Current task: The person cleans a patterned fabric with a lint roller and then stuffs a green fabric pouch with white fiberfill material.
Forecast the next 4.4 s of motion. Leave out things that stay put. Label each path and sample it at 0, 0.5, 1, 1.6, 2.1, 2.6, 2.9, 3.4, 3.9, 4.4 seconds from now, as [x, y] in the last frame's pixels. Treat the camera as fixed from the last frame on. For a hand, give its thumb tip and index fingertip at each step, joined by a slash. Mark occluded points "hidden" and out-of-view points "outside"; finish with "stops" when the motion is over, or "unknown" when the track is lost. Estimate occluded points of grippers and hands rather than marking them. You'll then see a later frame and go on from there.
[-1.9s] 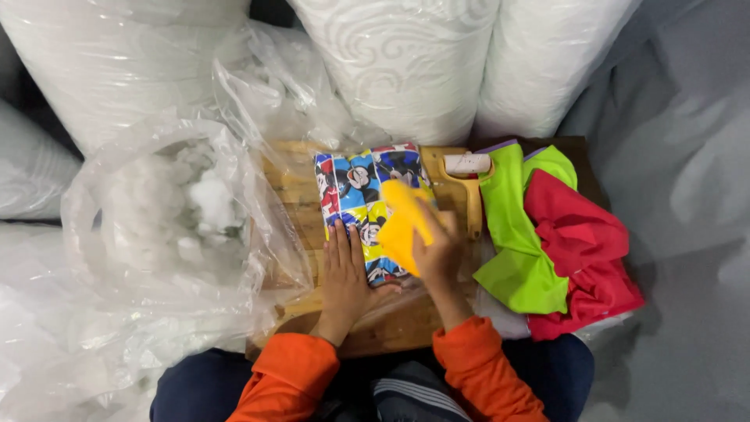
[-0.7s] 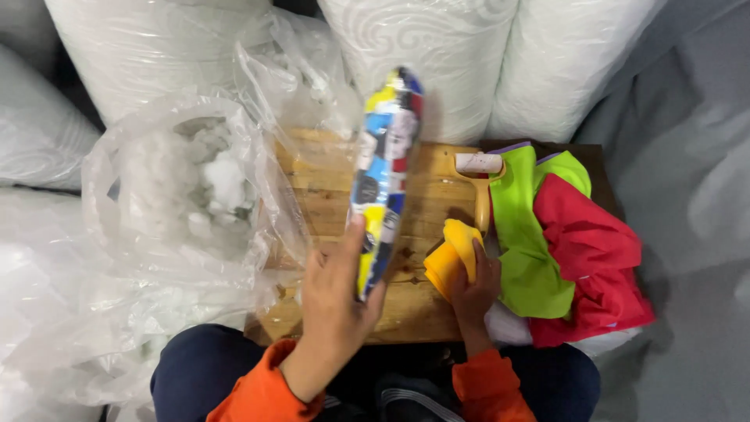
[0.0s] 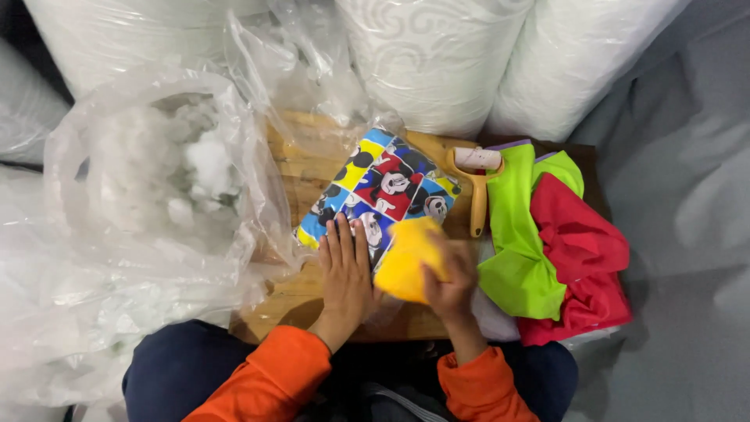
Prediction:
Mickey Mouse patterned cushion in clear wrap: [377, 199] [377, 201] [377, 201] [377, 201] [377, 201] [377, 201] [377, 201] [390, 204] [380, 221] [144, 369]
yellow cloth: [410, 258] [431, 169] [409, 145] [374, 136] [404, 165] [408, 185] [410, 220] [461, 229] [473, 239] [473, 239]
left hand: [390, 267]/[360, 222] [402, 272]/[372, 226] [402, 275]/[371, 226] [401, 274]/[370, 225] [398, 275]/[371, 226] [397, 274]/[374, 226] [399, 256]/[374, 221] [370, 228]/[343, 189] [380, 242]/[350, 213] outside
right hand: [426, 257]/[438, 239] [438, 170]/[446, 146] [416, 150]/[414, 124] [385, 135]/[379, 111] [412, 166]/[413, 144] [417, 190]/[420, 165] [428, 208]/[434, 187] [458, 244]/[478, 225] [435, 245]/[422, 242] [268, 395]/[263, 313]

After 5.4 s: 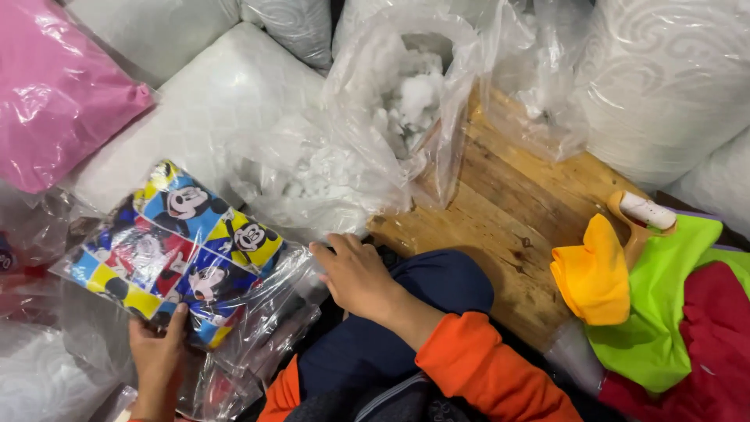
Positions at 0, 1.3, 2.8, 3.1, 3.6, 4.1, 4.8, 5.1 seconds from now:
Mickey Mouse patterned cushion in clear wrap: [173, 252] [324, 232] stops
yellow cloth: [593, 274] [593, 274] [593, 274] [593, 274] [593, 274] [595, 275] [597, 275] [700, 312]
lint roller: [642, 222] [642, 222] [642, 222] [642, 222] [642, 222] [637, 219] [630, 216] outside
green zippered fabric pouch: [656, 302] [656, 302] [656, 302] [667, 303] [744, 319] outside [720, 201] [572, 204]
red fabric pouch: [709, 346] [709, 346] outside [745, 350] outside outside outside outside
clear plastic bag of fiberfill: [299, 176] [337, 188] [331, 176] stops
left hand: [181, 304]/[149, 298] [277, 254]/[294, 245] [591, 308]/[614, 294] [634, 343]/[621, 305] outside outside outside/[703, 174] [554, 155]/[568, 171]
right hand: [326, 276]/[313, 245] [405, 129]/[406, 102] [691, 348]/[727, 308] [694, 346]/[704, 330] [692, 358]/[727, 323] [709, 355]/outside [597, 264]/[617, 237] [701, 304]/[735, 284]

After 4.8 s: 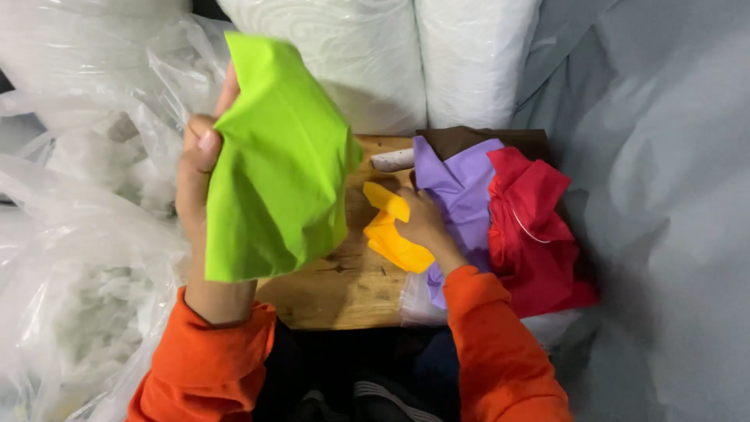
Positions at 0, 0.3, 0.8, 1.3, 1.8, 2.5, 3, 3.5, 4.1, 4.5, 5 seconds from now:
yellow cloth: [394, 232] [468, 214] [456, 205] stops
lint roller: [396, 168] [491, 146] [495, 170] stops
green zippered fabric pouch: [279, 164] [293, 203] [329, 207] [316, 165] [326, 191] [292, 200] [294, 189] [276, 194] [276, 199] [277, 201] [290, 207]
left hand: [210, 137]/[222, 160] [231, 178]/[260, 181] [303, 163]/[317, 164] [203, 147]/[220, 152] [195, 169]/[200, 173] [363, 234]/[374, 210] [360, 209]/[378, 181] [332, 217]/[350, 205] [255, 171]/[254, 176] [186, 156]/[189, 155] [270, 178]/[255, 165]
right hand: [397, 220]/[398, 190] [473, 204]/[481, 175] [325, 273]/[364, 203] [465, 195]/[465, 177] [439, 199]/[434, 189] [386, 242]/[384, 220] [367, 213]/[375, 207] [346, 229]/[354, 219] [371, 214]/[385, 218] [431, 200]/[430, 185] [336, 219]/[337, 214]

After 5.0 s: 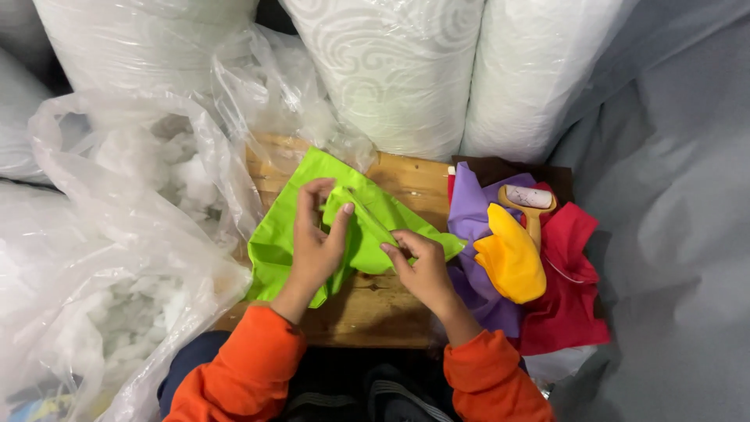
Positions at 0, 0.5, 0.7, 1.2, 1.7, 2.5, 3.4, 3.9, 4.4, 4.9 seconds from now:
green zippered fabric pouch: [346, 229] [342, 225] [334, 210] [326, 215] [332, 230] [335, 228] [360, 234] [369, 242] [362, 235] [358, 237]
left hand: [342, 205]/[330, 190] [369, 224]/[367, 226] [311, 191]/[313, 196] [282, 183]/[278, 187] [398, 248]/[401, 227] [394, 252]/[391, 247] [348, 211]/[345, 214] [273, 189]/[273, 192] [346, 212]/[344, 214] [336, 206]/[324, 201]
right hand: [387, 244]/[387, 239] [379, 270]/[387, 247] [422, 279]/[418, 260] [383, 280]/[388, 254] [408, 243]/[422, 250] [406, 251]/[404, 248] [461, 237]/[462, 234] [500, 239]/[503, 234] [387, 253]/[386, 240] [390, 255]/[391, 257]

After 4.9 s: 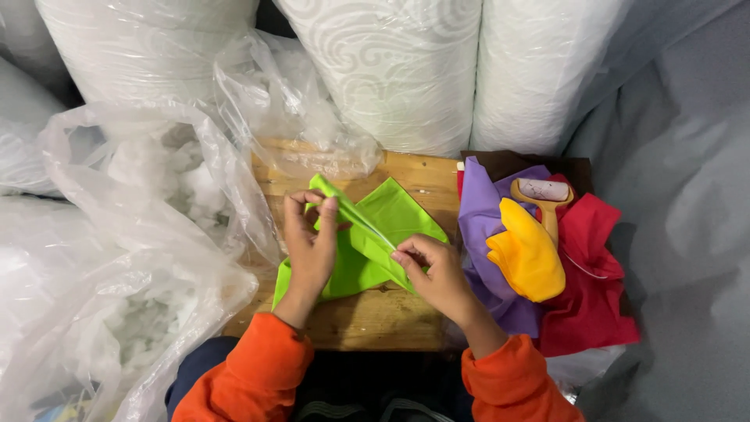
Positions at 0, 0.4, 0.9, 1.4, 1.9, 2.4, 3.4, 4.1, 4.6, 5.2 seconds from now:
green zippered fabric pouch: [361, 237] [371, 239] [381, 262] [396, 264] [409, 255] [378, 225] [422, 243] [401, 230] [404, 242] [414, 249]
left hand: [336, 206]/[325, 201] [369, 222]/[358, 213] [398, 256]/[404, 209] [362, 225]/[369, 238] [357, 224]/[369, 239] [273, 199]/[317, 176] [374, 266]/[361, 231] [325, 210]/[335, 220] [330, 211]/[341, 215] [341, 244]/[334, 236]
right hand: [395, 254]/[396, 256] [408, 246]/[403, 249] [431, 247]/[422, 241] [447, 229]/[452, 213] [465, 238]/[457, 217] [476, 219]/[472, 201] [519, 212]/[483, 198] [494, 215]/[491, 208] [496, 212]/[485, 204] [514, 205]/[498, 197]

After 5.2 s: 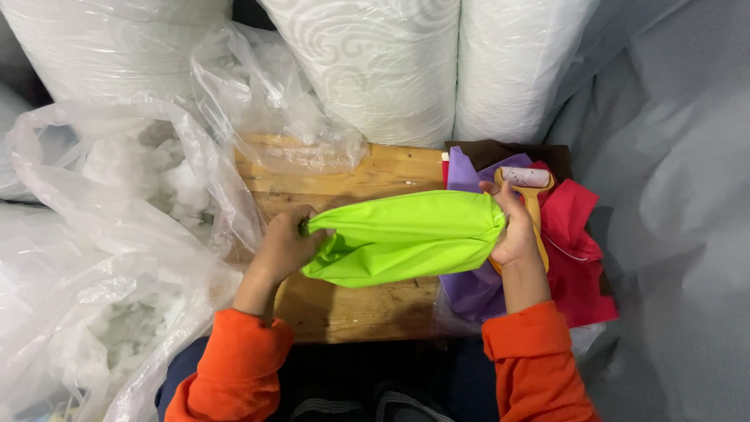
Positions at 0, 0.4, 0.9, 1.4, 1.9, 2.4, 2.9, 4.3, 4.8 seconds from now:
green zippered fabric pouch: [402, 238] [377, 234] [378, 228] [369, 228] [374, 227] [377, 232] [349, 233] [372, 248] [365, 250]
left hand: [329, 236]/[322, 228] [311, 199]/[324, 190] [310, 202]/[306, 178] [262, 178]/[308, 159] [293, 224]/[282, 198] [330, 220]/[333, 212] [298, 222]/[299, 208] [315, 243]/[316, 224] [346, 259]/[341, 247]
right hand: [498, 192]/[482, 185] [468, 225]/[462, 204] [455, 233]/[444, 203] [459, 202]/[463, 189] [459, 218]/[455, 201] [382, 244]/[364, 237] [387, 256]/[382, 223] [393, 276]/[395, 229] [376, 264]/[370, 241]

